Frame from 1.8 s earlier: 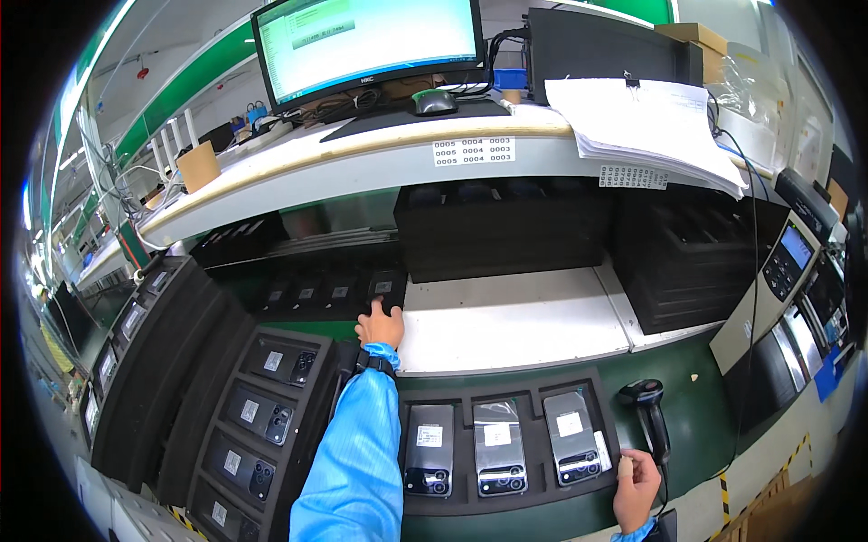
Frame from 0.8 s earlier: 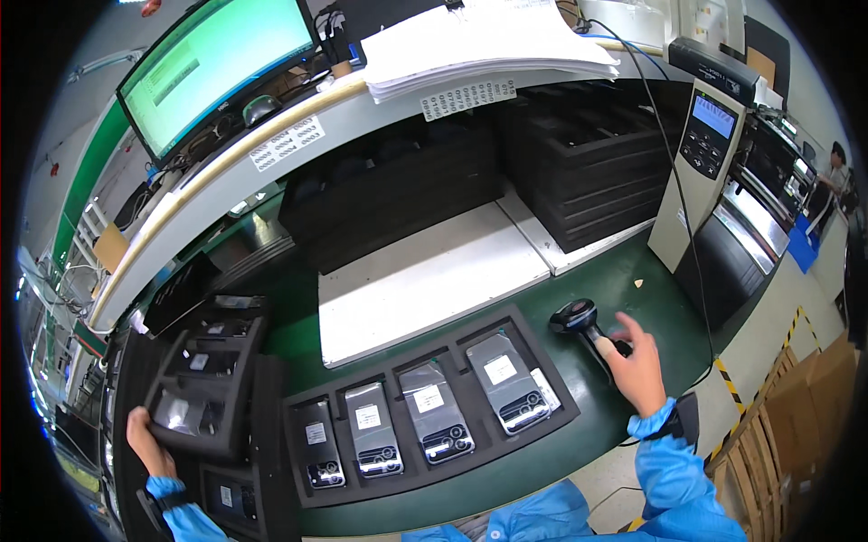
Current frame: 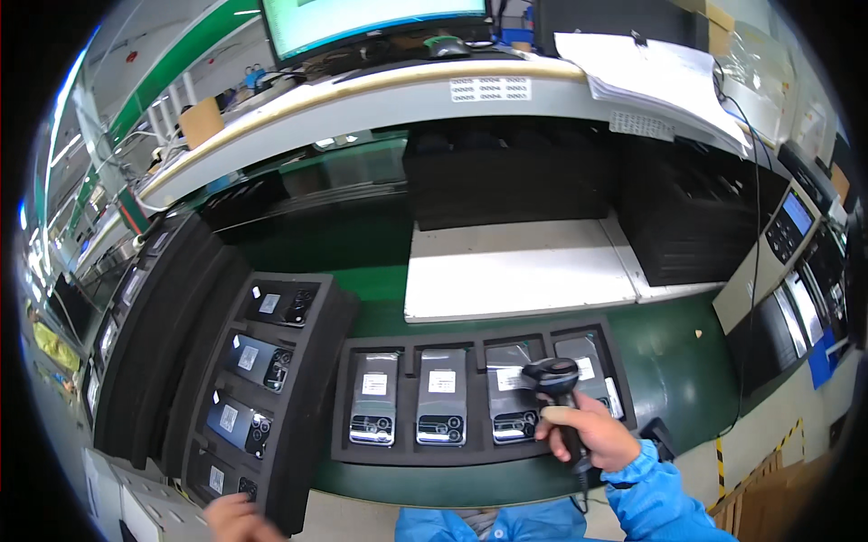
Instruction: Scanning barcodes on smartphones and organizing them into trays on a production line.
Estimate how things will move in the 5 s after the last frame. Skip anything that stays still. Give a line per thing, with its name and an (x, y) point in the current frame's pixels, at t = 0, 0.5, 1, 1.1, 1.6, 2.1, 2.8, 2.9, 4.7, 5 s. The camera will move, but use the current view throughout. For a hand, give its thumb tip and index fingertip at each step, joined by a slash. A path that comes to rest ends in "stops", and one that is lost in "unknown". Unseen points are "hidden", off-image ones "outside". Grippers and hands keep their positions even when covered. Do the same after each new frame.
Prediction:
black barcode scanner: (557, 393) (667, 335) (664, 330) (666, 333) (664, 335) (663, 334) (659, 336) (657, 335) (657, 355) (657, 355)
dark smartphone in plastic film: (511, 393) (511, 393) (511, 393) (511, 393) (515, 405) (513, 410) (513, 412) (511, 413) (525, 410) (502, 402)
left hand: (242, 516)/(234, 507) (545, 363)/(540, 344) (542, 352)/(537, 343) (545, 353)/(538, 345) (533, 344)/(528, 330) (533, 341)/(527, 300) (533, 344)/(525, 297) (532, 343)/(525, 296) (542, 339)/(540, 309) (515, 345)/(504, 339)
right hand: (550, 411)/(546, 413) (657, 346)/(663, 343) (657, 338)/(660, 345) (659, 339)/(662, 346) stops

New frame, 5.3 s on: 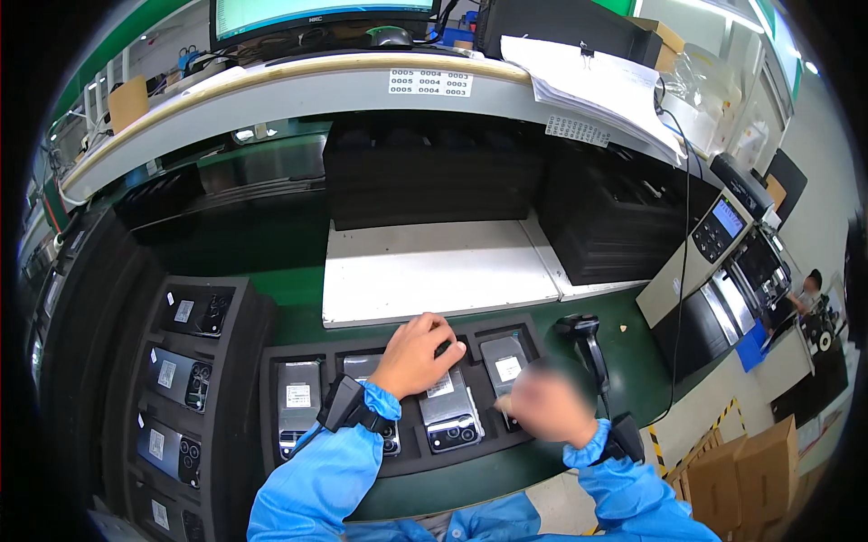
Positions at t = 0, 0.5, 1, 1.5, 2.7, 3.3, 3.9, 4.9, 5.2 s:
black barcode scanner: (586, 343) (599, 332) (390, 428) (583, 345) (594, 336) (595, 339) (592, 336) (594, 344) (594, 344)
dark smartphone in plastic film: (373, 404) (373, 404) (373, 404) (373, 404) (361, 408) (356, 409) (350, 407) (354, 410) (354, 413)
white printed label: hidden hidden hidden hidden hidden hidden hidden (714, 284) (703, 313)
left hand: (461, 348)/(449, 344) (417, 338)/(410, 313) (373, 332)/(369, 322) (400, 360)/(386, 329) (370, 337)/(370, 338) (367, 338)/(367, 342) (353, 345)/(365, 331) (360, 340)/(369, 327) (357, 342)/(371, 327)
right hand: (509, 407)/(522, 405) (587, 352)/(595, 332) (400, 433)/(410, 453) (570, 368)/(570, 355) (583, 347)/(588, 348) (584, 349)/(587, 349) (584, 349)/(589, 350) (731, 265)/(721, 262) (700, 317)/(693, 319)

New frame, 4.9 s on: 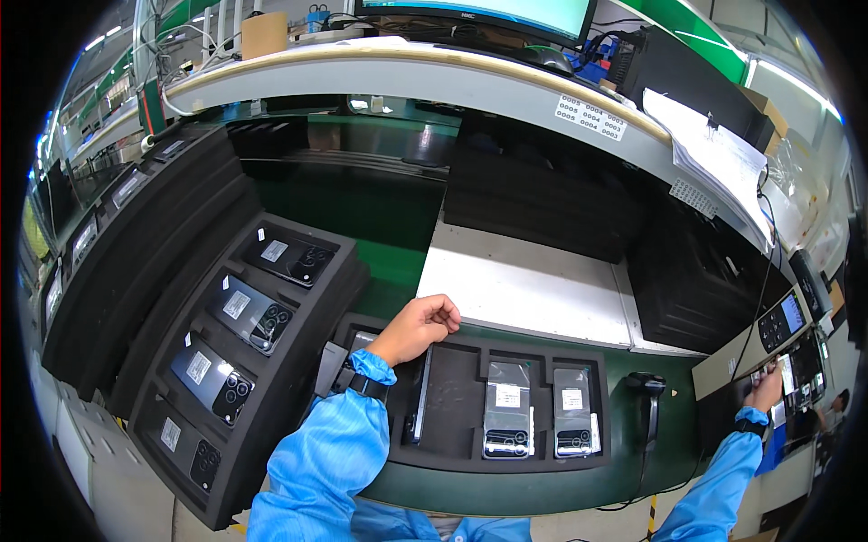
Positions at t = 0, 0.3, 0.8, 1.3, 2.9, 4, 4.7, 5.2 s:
dark smartphone in plastic film: (419, 396) (418, 399) (428, 401) (460, 391) stops
dark smartphone in plastic film: (361, 346) (361, 346) (361, 346) (361, 346) (361, 346) (380, 390) (375, 394) (371, 394)
white printed label: (761, 375) (743, 399) (449, 413) (485, 415) stops
left hand: (444, 332)/(457, 323) (440, 333)/(459, 323) (457, 339)/(464, 326) (462, 349)/(464, 326) (419, 357)/(404, 319) (405, 329)/(405, 319) (398, 327)/(399, 330) (394, 321)/(398, 326)
right hand: (780, 360)/(773, 355) (740, 402)/(734, 403) (450, 434)/(454, 446) (648, 424)/(670, 413) (634, 413)/(642, 405) (639, 397)/(643, 398) (642, 398)/(644, 402) (640, 389)/(643, 390)

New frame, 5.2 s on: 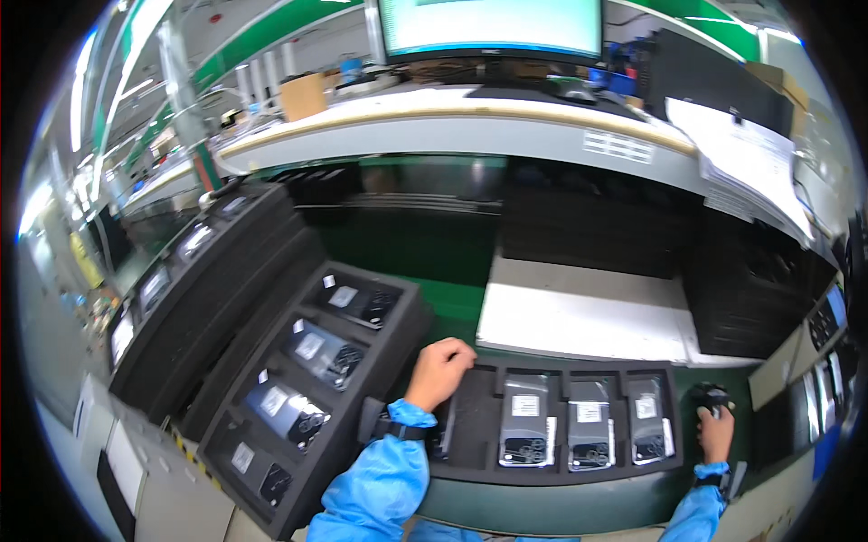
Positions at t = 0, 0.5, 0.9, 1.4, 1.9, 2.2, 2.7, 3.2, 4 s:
dark smartphone in plastic film: (445, 423) (460, 422) (458, 428) (465, 425) (459, 429) (451, 423) (453, 417) (455, 435) hidden
white printed label: hidden hidden hidden (834, 379) (833, 371) (832, 384) (519, 413) (473, 433) hidden
left hand: (468, 356)/(471, 360) (483, 352)/(480, 357) (481, 355)/(481, 358) (487, 343)/(484, 362) (487, 344)/(479, 362) (478, 346)/(469, 360) (481, 343)/(479, 355) (485, 345)/(479, 359) (504, 350)/(496, 358)
right hand: (702, 409)/(706, 410) (705, 406)/(709, 405) (708, 409)/(713, 406) (824, 370)/(819, 367) (831, 359)/(822, 360) (824, 388)/(819, 383) (519, 434)/(522, 450) (469, 457)/(494, 467) (496, 436)/(495, 409)

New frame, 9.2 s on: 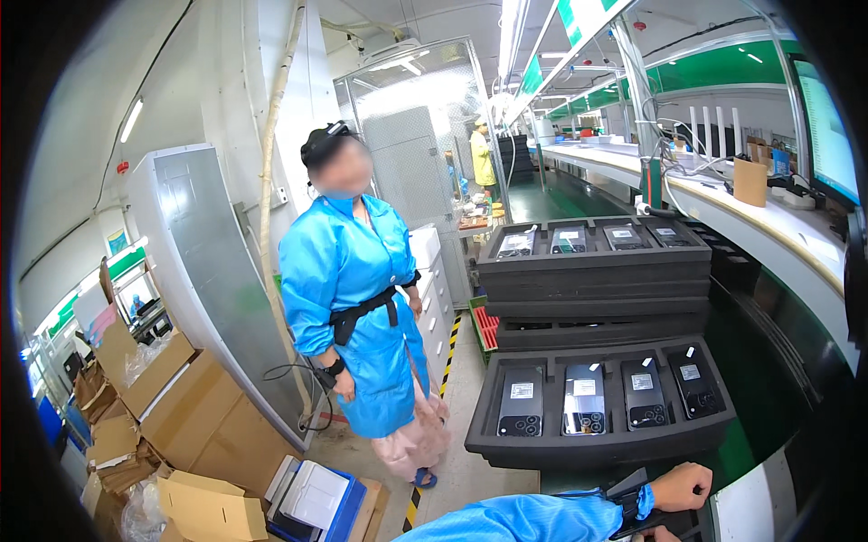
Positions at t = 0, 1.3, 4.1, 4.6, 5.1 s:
black foam tray of phones: (667, 524) (667, 524) (667, 524) hidden outside

